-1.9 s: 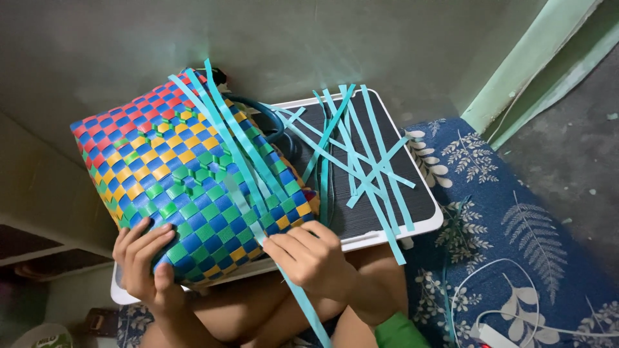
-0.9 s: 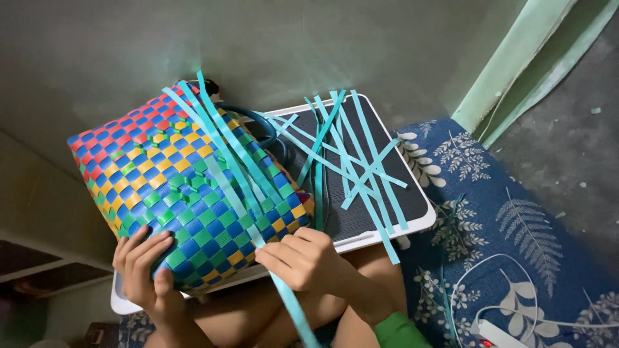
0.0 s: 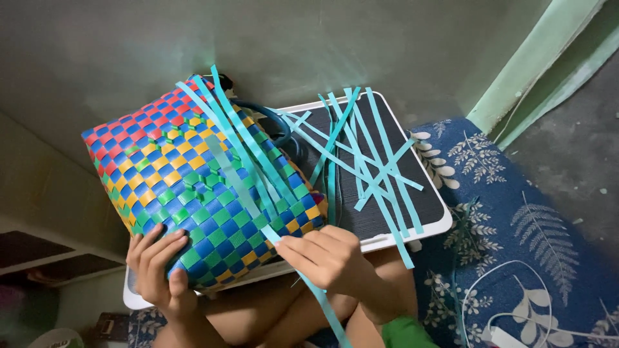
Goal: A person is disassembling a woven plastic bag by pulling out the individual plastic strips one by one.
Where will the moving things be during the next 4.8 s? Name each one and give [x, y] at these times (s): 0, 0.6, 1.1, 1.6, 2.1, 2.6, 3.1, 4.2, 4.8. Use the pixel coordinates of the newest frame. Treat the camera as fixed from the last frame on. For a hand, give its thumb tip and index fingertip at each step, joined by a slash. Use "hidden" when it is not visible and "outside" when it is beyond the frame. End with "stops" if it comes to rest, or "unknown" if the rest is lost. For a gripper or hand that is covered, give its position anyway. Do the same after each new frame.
light blue plastic strip: [275, 239] [270, 236] [267, 234] [265, 231] [269, 230] [256, 210] [250, 197] [237, 192] [242, 192]
right hand: [287, 243]/[278, 240] [283, 248]/[277, 246] [279, 250]/[277, 248] [281, 254]/[276, 253] [281, 249]/[280, 249] [284, 240]/[277, 236] [275, 236]/[272, 233] [275, 229]/[269, 227] [267, 234]/[269, 231]

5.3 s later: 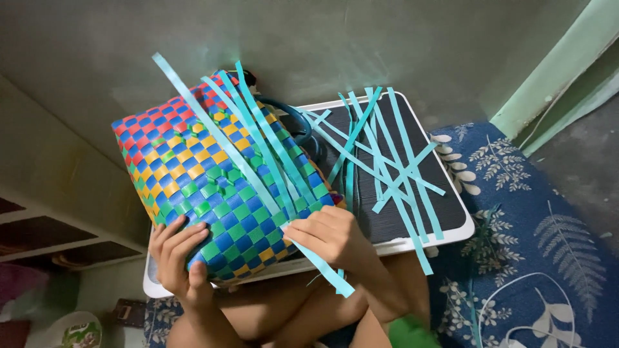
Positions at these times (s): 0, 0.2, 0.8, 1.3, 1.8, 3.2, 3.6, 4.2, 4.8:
light blue plastic strip: [251, 177] [254, 178] [266, 182] [269, 181] [253, 173] [250, 159] [244, 158] [247, 154] [240, 147]
right hand: [289, 237]/[288, 233] [300, 247]/[301, 245] [292, 244]/[288, 242] [292, 246]/[290, 246] [289, 230]/[287, 233] [297, 238]/[293, 236] [293, 233]/[284, 226] [291, 230]/[294, 230] [286, 216]/[296, 219]

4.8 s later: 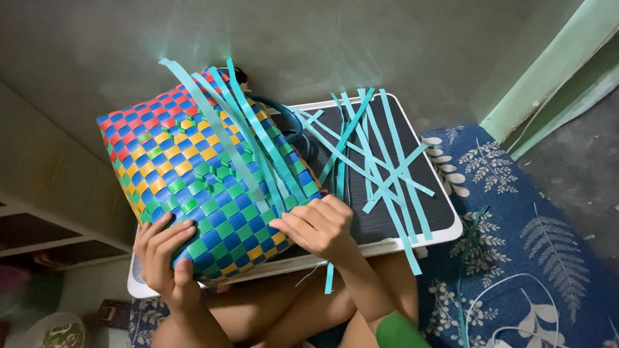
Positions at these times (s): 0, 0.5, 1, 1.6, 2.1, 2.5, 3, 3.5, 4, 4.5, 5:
light blue plastic strip: [346, 161] [346, 161] [346, 161] [346, 161] [349, 160] [355, 160] [372, 178] [325, 328] [234, 343] [288, 304] [308, 314]
left hand: [183, 258]/[195, 232] [184, 256]/[195, 231] [185, 256]/[197, 231] [187, 257]/[198, 231] [186, 258]/[197, 231] [185, 259]/[197, 232] [186, 261]/[196, 232] [227, 291]/[174, 284] [254, 333]/[235, 326] [282, 293]/[278, 259] [293, 309]/[280, 308]
right hand: [274, 214]/[285, 217] [287, 212]/[293, 214] [392, 182]/[412, 168] [384, 187]/[396, 178] [388, 183]/[390, 179] [392, 180]/[392, 177] [405, 206]/[410, 191] [351, 264]/[345, 250] [321, 266]/[321, 258] outside/[371, 343] [356, 302]/[344, 292]

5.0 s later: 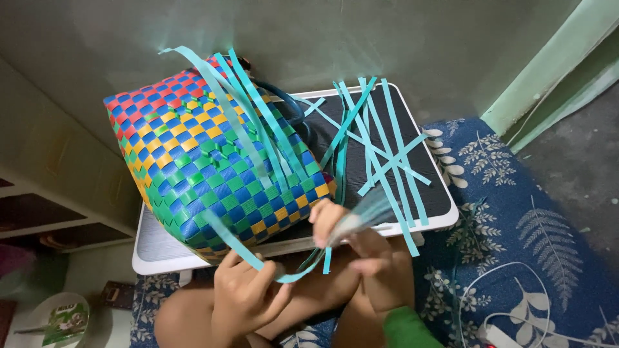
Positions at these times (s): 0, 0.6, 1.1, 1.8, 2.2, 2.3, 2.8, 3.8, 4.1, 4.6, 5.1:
light blue plastic strip: [302, 274] [313, 298] [274, 331] [301, 300] [318, 278] [319, 280] [304, 274] [304, 276] [303, 273] [309, 273] [293, 270]
left hand: [288, 278]/[276, 277] [274, 271]/[268, 265] [257, 286]/[260, 253] [278, 267]/[290, 245] [251, 250]/[252, 235] [233, 253]/[233, 238] [220, 231]/[216, 213] [228, 226]/[224, 212] [228, 226]/[223, 212] [224, 226]/[223, 218] [221, 228]/[221, 220]
right hand: [347, 264]/[335, 255] [314, 283]/[311, 271] [481, 286]/[475, 289] [289, 278]/[285, 279] [304, 265]/[305, 268] [304, 259]/[303, 264] [287, 248]/[286, 246] [278, 245]/[280, 240] [274, 231]/[272, 231] [273, 223]/[267, 221] [277, 228]/[268, 226]

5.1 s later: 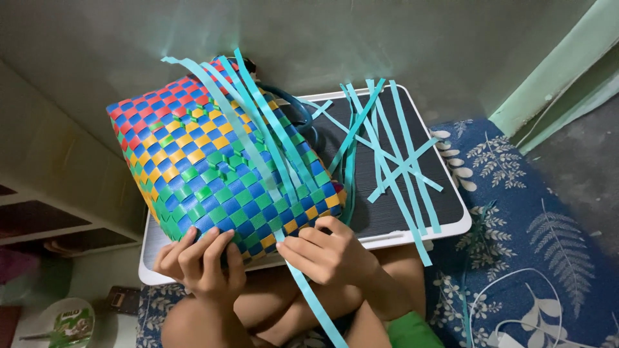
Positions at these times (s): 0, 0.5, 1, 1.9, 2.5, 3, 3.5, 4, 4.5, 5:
light blue plastic strip: [306, 288] [317, 279] [313, 268] [308, 259] [306, 265] [294, 252] [297, 251] [293, 246] [278, 228] [265, 210]
right hand: [289, 243]/[281, 241] [291, 232]/[284, 233] [287, 232]/[281, 231] [299, 250]/[296, 249] [293, 241]/[286, 241] [291, 242]/[284, 241] [302, 253]/[294, 249] [300, 249]/[293, 246] [298, 249]/[293, 244] [292, 247]/[290, 244]

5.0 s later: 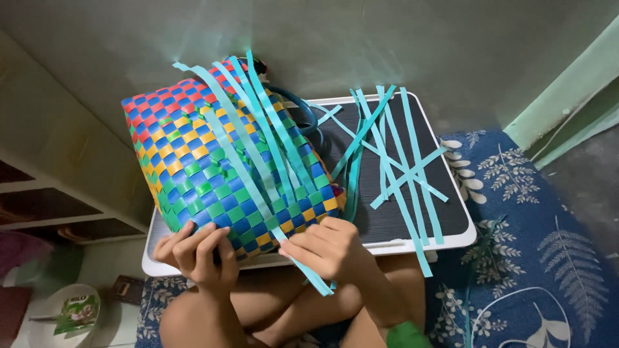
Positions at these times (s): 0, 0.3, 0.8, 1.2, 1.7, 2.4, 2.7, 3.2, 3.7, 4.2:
light blue plastic strip: [261, 205] [255, 195] [243, 176] [241, 165] [236, 163] [235, 158] [237, 151] [231, 142] [236, 160] [232, 155]
right hand: [285, 243]/[284, 240] [278, 234]/[278, 232] [278, 236]/[278, 233] [275, 235]/[276, 233] [288, 247]/[285, 245] [288, 241]/[281, 237] [288, 239]/[282, 237] [288, 242]/[282, 237] [288, 234]/[280, 229] [287, 233]/[280, 227]

